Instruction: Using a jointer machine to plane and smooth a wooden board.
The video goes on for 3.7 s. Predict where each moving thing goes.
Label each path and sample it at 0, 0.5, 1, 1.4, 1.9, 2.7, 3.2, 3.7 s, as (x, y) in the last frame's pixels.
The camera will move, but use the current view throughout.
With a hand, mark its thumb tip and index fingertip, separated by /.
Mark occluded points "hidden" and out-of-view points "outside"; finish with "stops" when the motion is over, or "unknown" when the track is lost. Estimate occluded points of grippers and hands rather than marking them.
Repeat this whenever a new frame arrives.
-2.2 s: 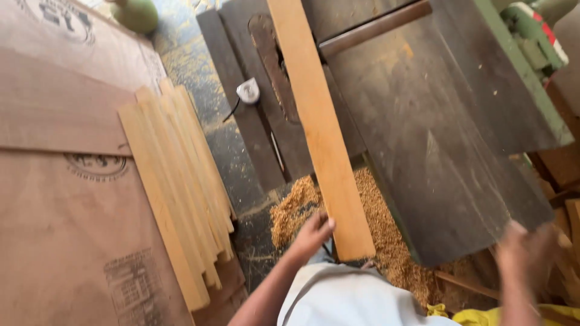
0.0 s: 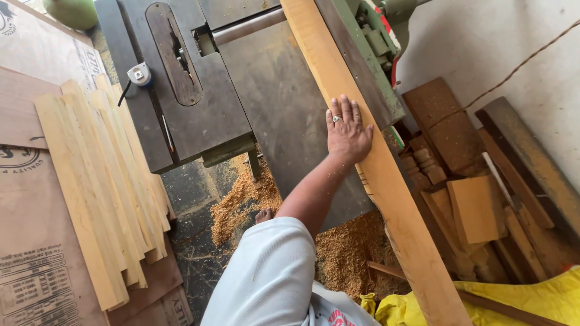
long wooden board with a rough edge: (372, 158) (364, 138) (346, 109) (329, 55) (314, 31) outside outside outside
left hand: (371, 125)/(351, 100) (360, 90)/(343, 68) (335, 42)/(322, 23) (323, 7)/outside outside (243, 120)/(239, 105) (236, 129)/(224, 113) (244, 137)/(239, 128)

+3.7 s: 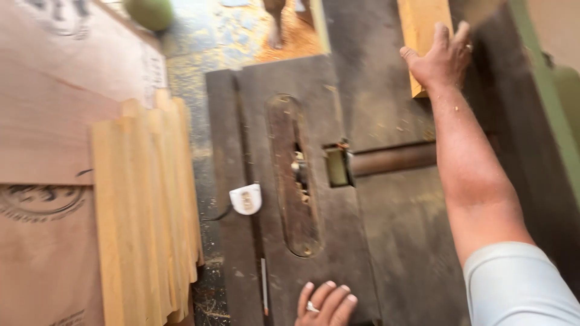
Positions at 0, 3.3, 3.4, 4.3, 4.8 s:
long wooden board with a rough edge: (426, 27) (482, 312) (485, 310) (493, 255) (490, 220)
left hand: (352, 313)/(347, 296) (518, 284)/(509, 252) (519, 275)/(510, 244) (501, 173)/(492, 148) (485, 112)/(475, 92)
right hand: (405, 51)/(438, 21) outside outside outside outside

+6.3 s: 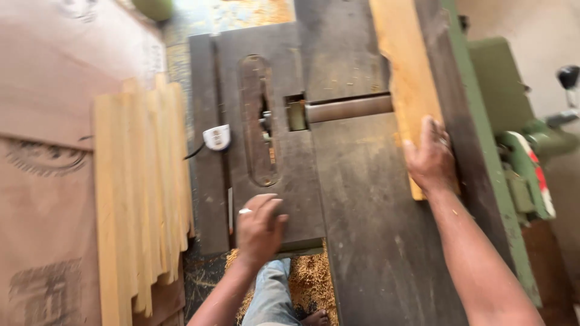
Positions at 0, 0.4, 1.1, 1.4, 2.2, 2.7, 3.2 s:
long wooden board with a rough edge: (411, 77) (408, 70) (391, 44) (367, 4) (264, 138) (292, 208) (292, 198)
left hand: (286, 217)/(281, 202) (282, 218)/(273, 199) (282, 222)/(273, 204) (292, 227)/(279, 208) (279, 267)/(292, 263) (299, 302)/(293, 285) (294, 281)/(298, 279)
right hand: (407, 142)/(431, 116) (400, 108)/(423, 85) (384, 56)/(404, 33) (350, 17)/outside (273, 294)/(288, 246) (322, 287)/(314, 272) outside/(372, 312)

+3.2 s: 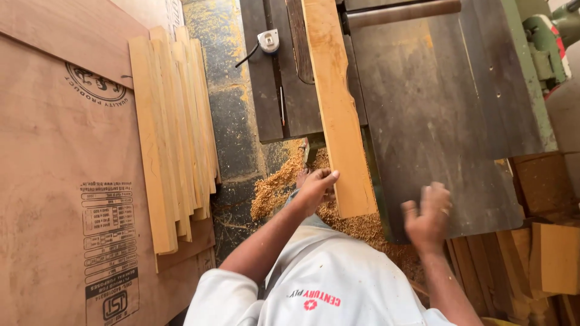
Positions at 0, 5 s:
long wooden board with a rough edge: (335, 100) (469, 106)
left hand: (337, 174)/(338, 177) (472, 28)/(464, 6)
right hand: (403, 206)/(410, 191) (482, 275)/(508, 258)

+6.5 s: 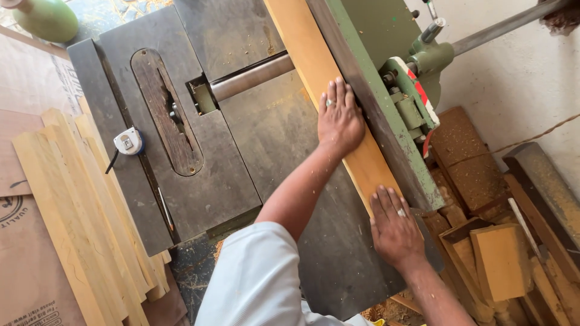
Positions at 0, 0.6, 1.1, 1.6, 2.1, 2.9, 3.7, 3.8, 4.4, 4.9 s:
long wooden board with a rough edge: (323, 81) (308, 48) (300, 28) (286, 15) outside (178, 7) (196, 175) (195, 167) (201, 152) (196, 133)
left hand: (357, 108)/(344, 83) (332, 52)/(321, 30) (329, 48)/(319, 28) (292, 178)/(289, 156) (262, 209)/(258, 189) (257, 219)/(258, 218) (239, 270)/(244, 261) (239, 271)/(233, 255) (221, 267)/(230, 260) (219, 266)/(228, 260)
right hand: (373, 220)/(374, 192) (339, 147)/(342, 119) (320, 98)/(318, 73) (291, 49)/(294, 25) (276, 17)/outside (190, 63)/(189, 32) (239, 245)/(236, 220) (245, 230)/(239, 215) (234, 142)/(242, 114) (300, 87)/(332, 65)

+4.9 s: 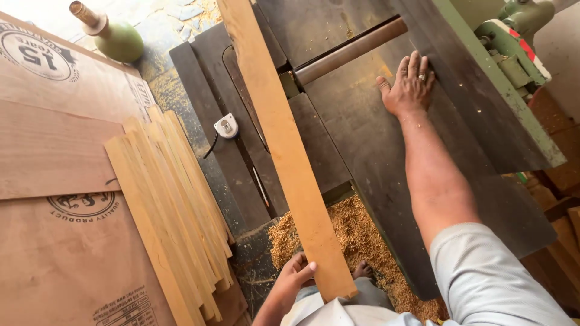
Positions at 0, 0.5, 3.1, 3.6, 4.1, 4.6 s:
long wooden board with a rough edge: (279, 131) (276, 152) (502, 202) (497, 188) (460, 169) (449, 144)
left hand: (315, 260)/(318, 256) (318, 254)/(323, 251) (508, 176)/(486, 147) (495, 153)/(475, 127) (466, 120)/(447, 96) (442, 76)/(424, 55)
right hand: (378, 78)/(408, 54) outside/(539, 314) unknown

